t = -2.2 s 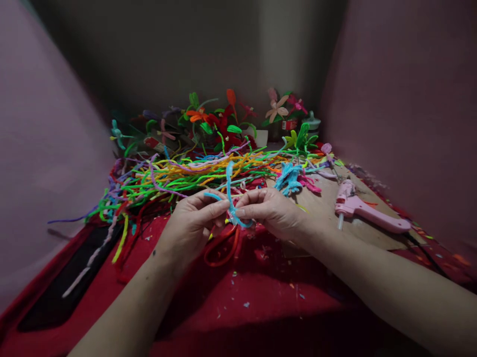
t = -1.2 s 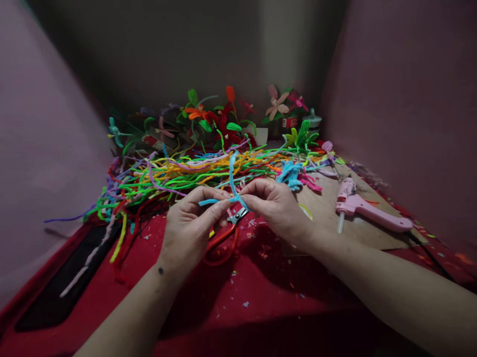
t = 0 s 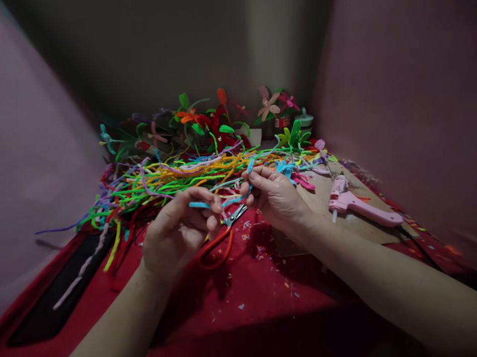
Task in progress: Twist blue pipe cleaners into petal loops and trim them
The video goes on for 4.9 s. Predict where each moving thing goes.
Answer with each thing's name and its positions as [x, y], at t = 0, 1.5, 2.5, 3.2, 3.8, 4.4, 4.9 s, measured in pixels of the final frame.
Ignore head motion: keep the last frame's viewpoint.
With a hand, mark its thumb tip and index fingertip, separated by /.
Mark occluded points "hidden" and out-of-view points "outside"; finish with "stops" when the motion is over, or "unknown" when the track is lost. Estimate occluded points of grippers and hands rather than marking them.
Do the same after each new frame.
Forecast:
light blue pipe cleaner: [241, 197] [221, 209] [226, 201] [246, 176] [244, 182] [241, 187] [240, 189]
scissors with red and yellow handles: [226, 225] [226, 225] [226, 225] [224, 226] [208, 210] [210, 210] [214, 214]
left hand: [185, 189]/[208, 196] [220, 197]/[224, 201] [197, 189]/[195, 195] [208, 236]/[213, 235] [191, 221]/[202, 202] [194, 222]/[203, 202] [199, 225]/[208, 205]
right hand: [246, 173]/[247, 177] [225, 211]/[217, 226] [234, 203]/[236, 207] [251, 178]/[249, 183] [246, 184]/[259, 194] [245, 190]/[256, 198] [243, 192]/[254, 200]

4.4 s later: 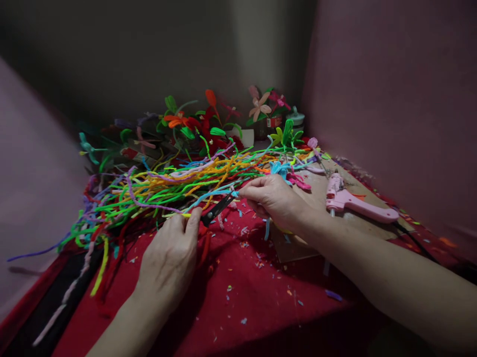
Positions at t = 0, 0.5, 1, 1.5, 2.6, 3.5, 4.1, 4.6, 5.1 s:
light blue pipe cleaner: [236, 194] [235, 196] [236, 197] [236, 198] [234, 204] [212, 214] [231, 198] [232, 199] [240, 183]
scissors with red and yellow handles: [205, 220] [209, 223] [212, 224] [215, 226] [217, 227] [182, 201] [212, 206] [206, 204] [201, 233]
left hand: [189, 233]/[197, 211] [194, 236]/[203, 214] [198, 236]/[203, 217] [200, 237]/[206, 219] [206, 235]/[210, 216] [219, 212]/[209, 197] [242, 219]/[231, 205] [230, 216]/[220, 196] [197, 249]/[205, 225]
right hand: [240, 196]/[252, 205] [239, 198]/[251, 207] [240, 201]/[248, 209] [243, 201]/[246, 210] [239, 206]/[245, 215] [223, 222]/[224, 235] [230, 205]/[237, 201] [232, 196]/[236, 199] [238, 186]/[245, 192]

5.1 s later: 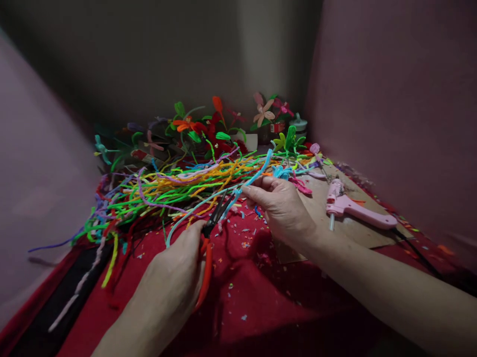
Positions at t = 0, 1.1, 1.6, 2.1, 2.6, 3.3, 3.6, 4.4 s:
light blue pipe cleaner: [244, 186] [243, 194] [242, 197] [242, 196] [239, 199] [243, 194] stops
scissors with red and yellow handles: [206, 231] [215, 233] [212, 235] [215, 233] [217, 234] [209, 236] [214, 235] [215, 233]
left hand: [202, 247]/[210, 225] [197, 253]/[212, 225] [193, 255]/[209, 229] [201, 252]/[213, 229] [202, 253]/[214, 230] [194, 256]/[208, 227] [197, 256]/[209, 229] [200, 255]/[210, 228]
right hand: [242, 189]/[248, 194] [243, 199]/[249, 199] [246, 202]/[252, 198] [244, 201]/[247, 199] [241, 207]/[245, 206] [242, 201]/[245, 205] [242, 202]/[249, 206] [241, 204]/[246, 208]

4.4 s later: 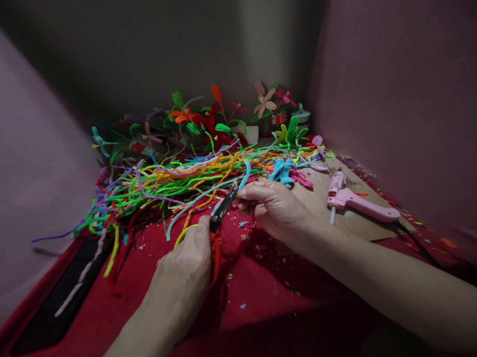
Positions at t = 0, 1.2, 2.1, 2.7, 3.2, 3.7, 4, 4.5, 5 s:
light blue pipe cleaner: [241, 186] [245, 187] [275, 167] [307, 221] [258, 205] [228, 218] [255, 190] [261, 178] [259, 183]
scissors with red and yellow handles: [214, 225] [231, 231] [231, 231] [229, 232] [209, 219] [170, 191] [171, 181] [191, 171] [192, 181]
left hand: [198, 246]/[209, 220] [215, 188]/[226, 190] [214, 196]/[216, 194] [208, 248]/[215, 247] unknown
right hand: [240, 195]/[244, 199] [251, 166]/[249, 169] [292, 122]/[296, 129] [274, 200]/[272, 203] [255, 209]/[249, 211] [240, 216]/[232, 220] [242, 221]/[237, 222] [234, 196]/[237, 198] [236, 201]/[234, 200]

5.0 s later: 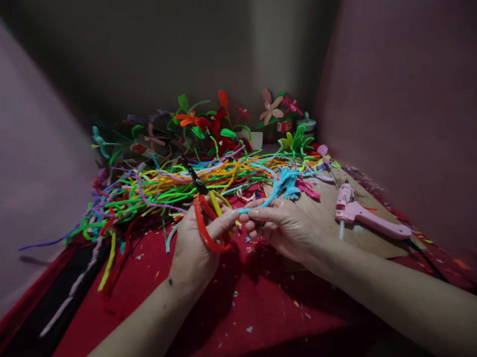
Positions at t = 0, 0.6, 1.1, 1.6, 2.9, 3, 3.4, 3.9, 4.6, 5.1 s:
light blue pipe cleaner: [271, 196] [273, 198] [275, 196] [287, 179] stops
scissors with red and yellow handles: [203, 192] [209, 195] [215, 197] [234, 212] [239, 221] stops
left hand: [237, 211]/[228, 208] [241, 216]/[233, 211] [245, 220]/[234, 212] [225, 235]/[223, 230] [228, 235]/[226, 237] [226, 235]/[225, 237] [224, 237]/[227, 239] stops
right hand: [248, 214]/[245, 213] [255, 213]/[257, 212] [256, 214]/[261, 209] [268, 196]/[274, 188] [271, 197]/[276, 190] [271, 197]/[276, 191] [271, 197]/[277, 191] [272, 197]/[277, 190] [270, 198]/[277, 193] [270, 198]/[275, 189]

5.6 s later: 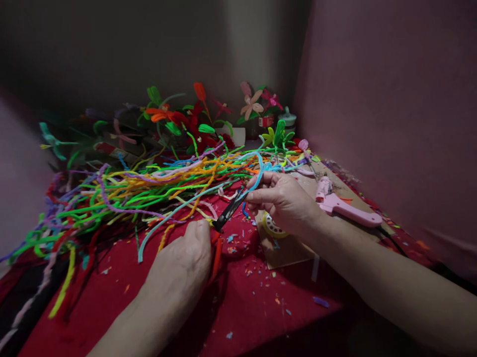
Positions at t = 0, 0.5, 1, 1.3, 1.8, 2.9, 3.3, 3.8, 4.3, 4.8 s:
light blue pipe cleaner: [259, 177] [259, 178] [262, 179] [253, 189] [252, 194] [253, 194] [254, 193] [252, 195] [259, 176] [254, 176]
scissors with red and yellow handles: [217, 225] [219, 227] [219, 226] [188, 202] [193, 205] [187, 207] [189, 207] [189, 205] [211, 222] [213, 224]
left hand: [197, 242]/[204, 246] [195, 245]/[206, 241] [203, 245]/[213, 239] [219, 228]/[212, 222] [227, 228]/[213, 230] [223, 228]/[208, 227] [224, 229]/[209, 226] [222, 227]/[210, 225] [202, 243]/[202, 242] [198, 241]/[204, 242]
right hand: [245, 198]/[250, 188] [246, 201]/[250, 190] [246, 197]/[255, 190] [241, 209]/[248, 194] [226, 223]/[238, 212] [224, 225]/[228, 228] [226, 224]/[231, 226] [228, 219]/[228, 222] [237, 195]/[240, 201] [237, 196]/[240, 196]

